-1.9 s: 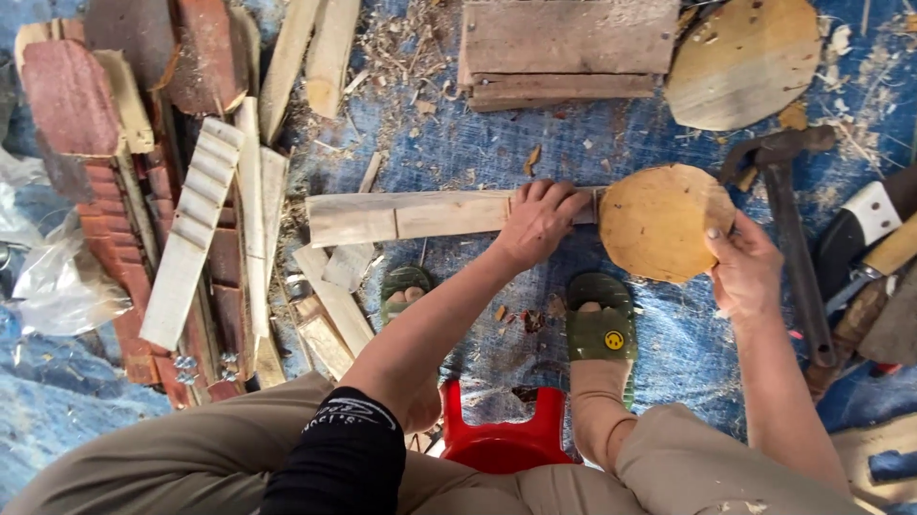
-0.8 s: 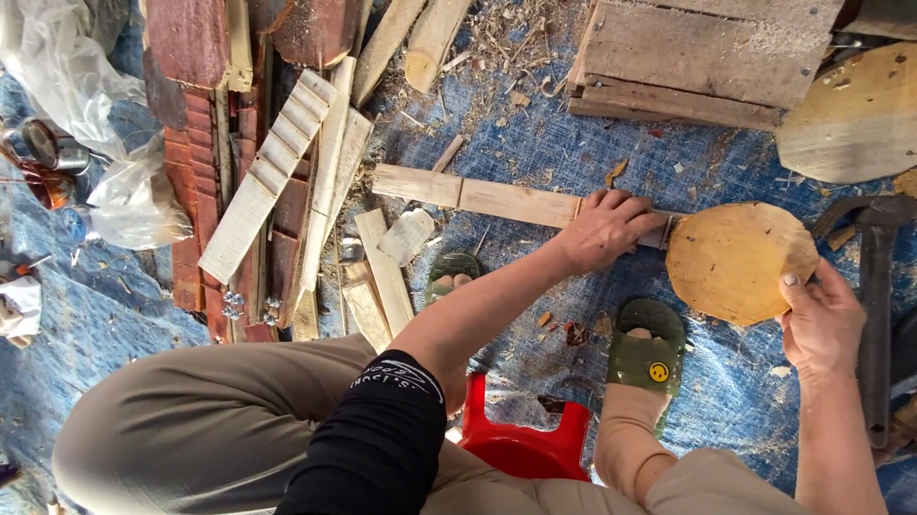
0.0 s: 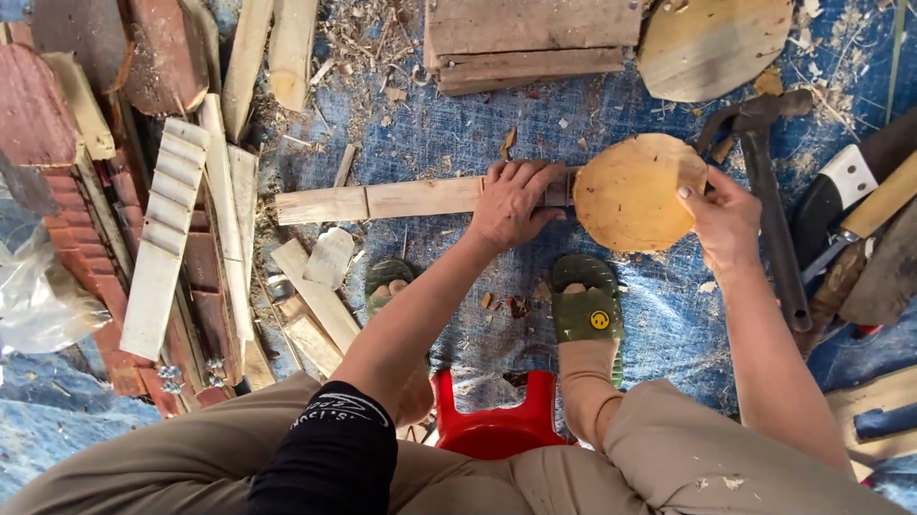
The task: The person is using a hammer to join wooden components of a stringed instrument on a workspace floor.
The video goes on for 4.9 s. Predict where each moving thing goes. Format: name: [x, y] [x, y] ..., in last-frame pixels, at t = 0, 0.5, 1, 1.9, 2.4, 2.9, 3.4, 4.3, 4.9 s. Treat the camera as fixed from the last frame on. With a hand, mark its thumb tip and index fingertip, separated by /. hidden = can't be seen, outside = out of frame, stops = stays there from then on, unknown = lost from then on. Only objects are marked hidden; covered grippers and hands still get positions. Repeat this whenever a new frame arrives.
dark claw hammer: [765, 197] [765, 197] [765, 197] [765, 197] [765, 197] [765, 197] [765, 197] [765, 197] [792, 181]
right hand: [678, 189]/[698, 163] [678, 175]/[700, 149] [675, 166]/[703, 147] [594, 215]/[621, 181] [677, 187]/[717, 166] [681, 187]/[702, 181] [680, 187]/[700, 183] [720, 185]/[744, 178] [757, 191]/[781, 188]

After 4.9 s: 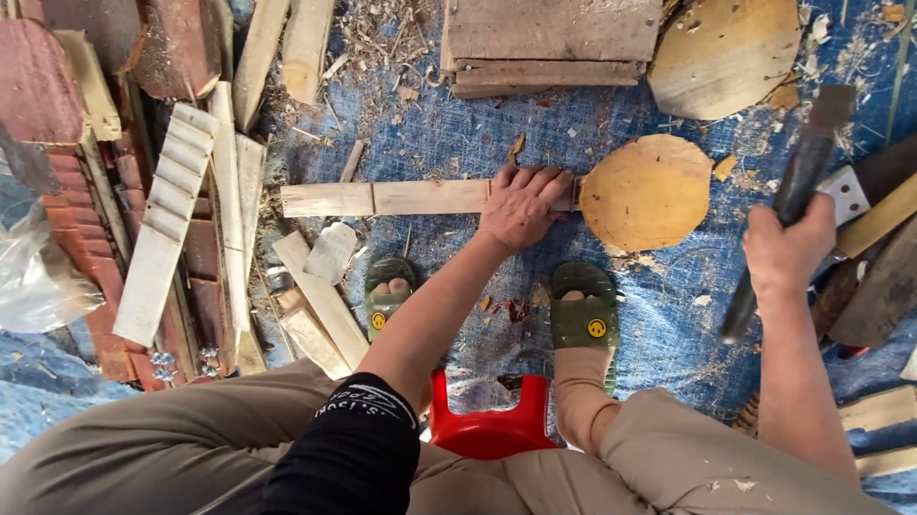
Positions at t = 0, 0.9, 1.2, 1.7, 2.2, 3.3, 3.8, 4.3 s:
dark claw hammer: [792, 200] [644, 257] [632, 250] [651, 274] [652, 266] [628, 248] [626, 245] [633, 253]
right hand: [758, 208]/[782, 207] [621, 283]/[642, 289] [617, 276]/[634, 270] [645, 283]/[654, 302] [614, 280]/[634, 270] [614, 273]/[629, 278] [618, 275]/[631, 272] [618, 285]/[634, 273]

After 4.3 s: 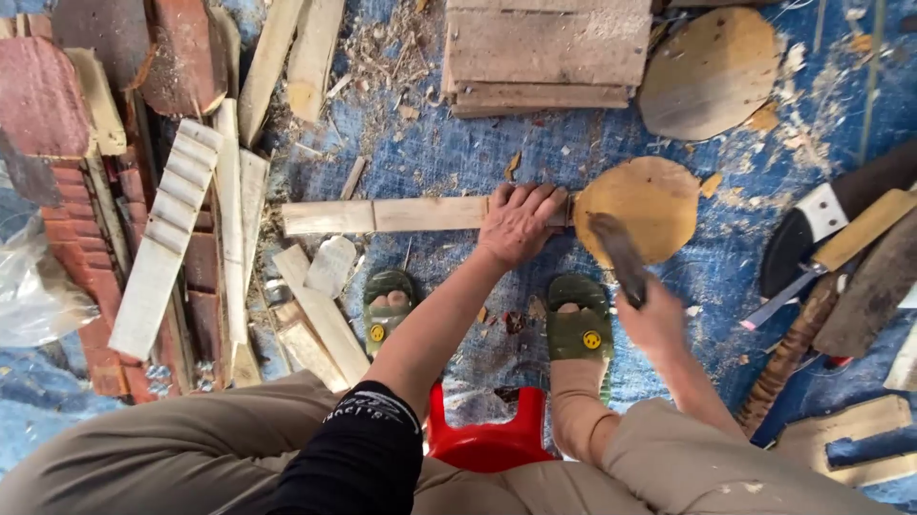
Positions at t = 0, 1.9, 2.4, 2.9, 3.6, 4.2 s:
dark claw hammer: [625, 266] hidden hidden outside [600, 287] [591, 305]
left hand: [554, 228]/[562, 192] [502, 198]/[501, 185] [500, 214]/[497, 190] [481, 216]/[493, 185] [498, 220]/[493, 202] [501, 222]/[493, 202]

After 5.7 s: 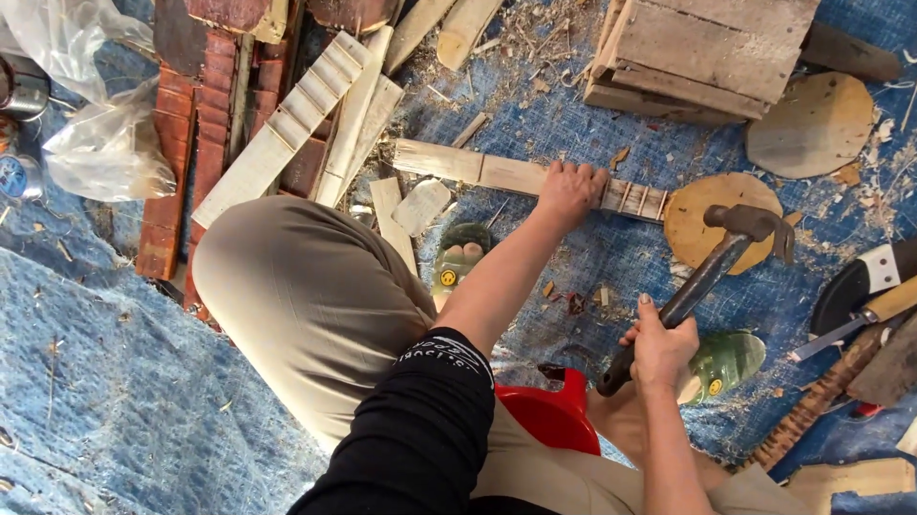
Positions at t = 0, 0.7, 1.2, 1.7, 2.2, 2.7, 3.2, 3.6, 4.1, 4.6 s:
dark claw hammer: [698, 283] [714, 290] [730, 294] [706, 300] [699, 294] [698, 297] [685, 291] [733, 287] [736, 294] [711, 288]
right hand: [647, 294]/[653, 314] [655, 289]/[658, 310] [668, 291]/[670, 309] [646, 302]/[649, 325] [639, 298]/[645, 324] [638, 297]/[648, 319] [646, 297]/[649, 307] [675, 293]/[682, 308] [677, 293]/[685, 308] [658, 291]/[668, 311]

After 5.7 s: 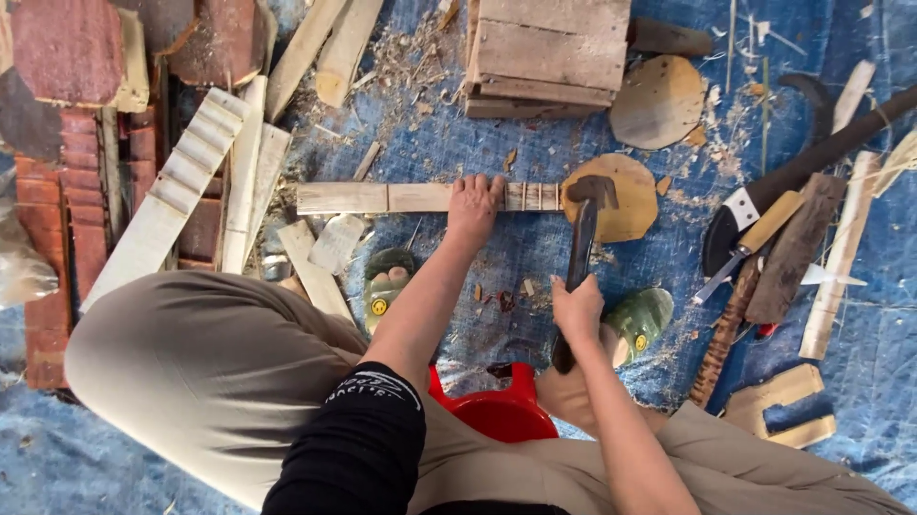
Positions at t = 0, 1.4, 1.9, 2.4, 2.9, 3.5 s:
round yellow wooden disc: [609, 197] [609, 197] [614, 184] [866, 102] hidden outside
long pale wooden instrument neck: [430, 197] [438, 198] [439, 215] [535, 172] [757, 92] [745, 119]
dark claw hammer: [580, 257] [718, 262] [699, 290] [742, 349] stops
left hand: [496, 206]/[495, 191] [483, 210]/[496, 188] [492, 207]/[502, 189] [585, 198]/[595, 130] [843, 81]/outside outside/[819, 27]
right hand: [557, 275]/[575, 283] [688, 271]/[716, 287] [673, 274]/[694, 273] [637, 211]/[646, 188] [616, 216]/[693, 143] [621, 222]/[695, 157]

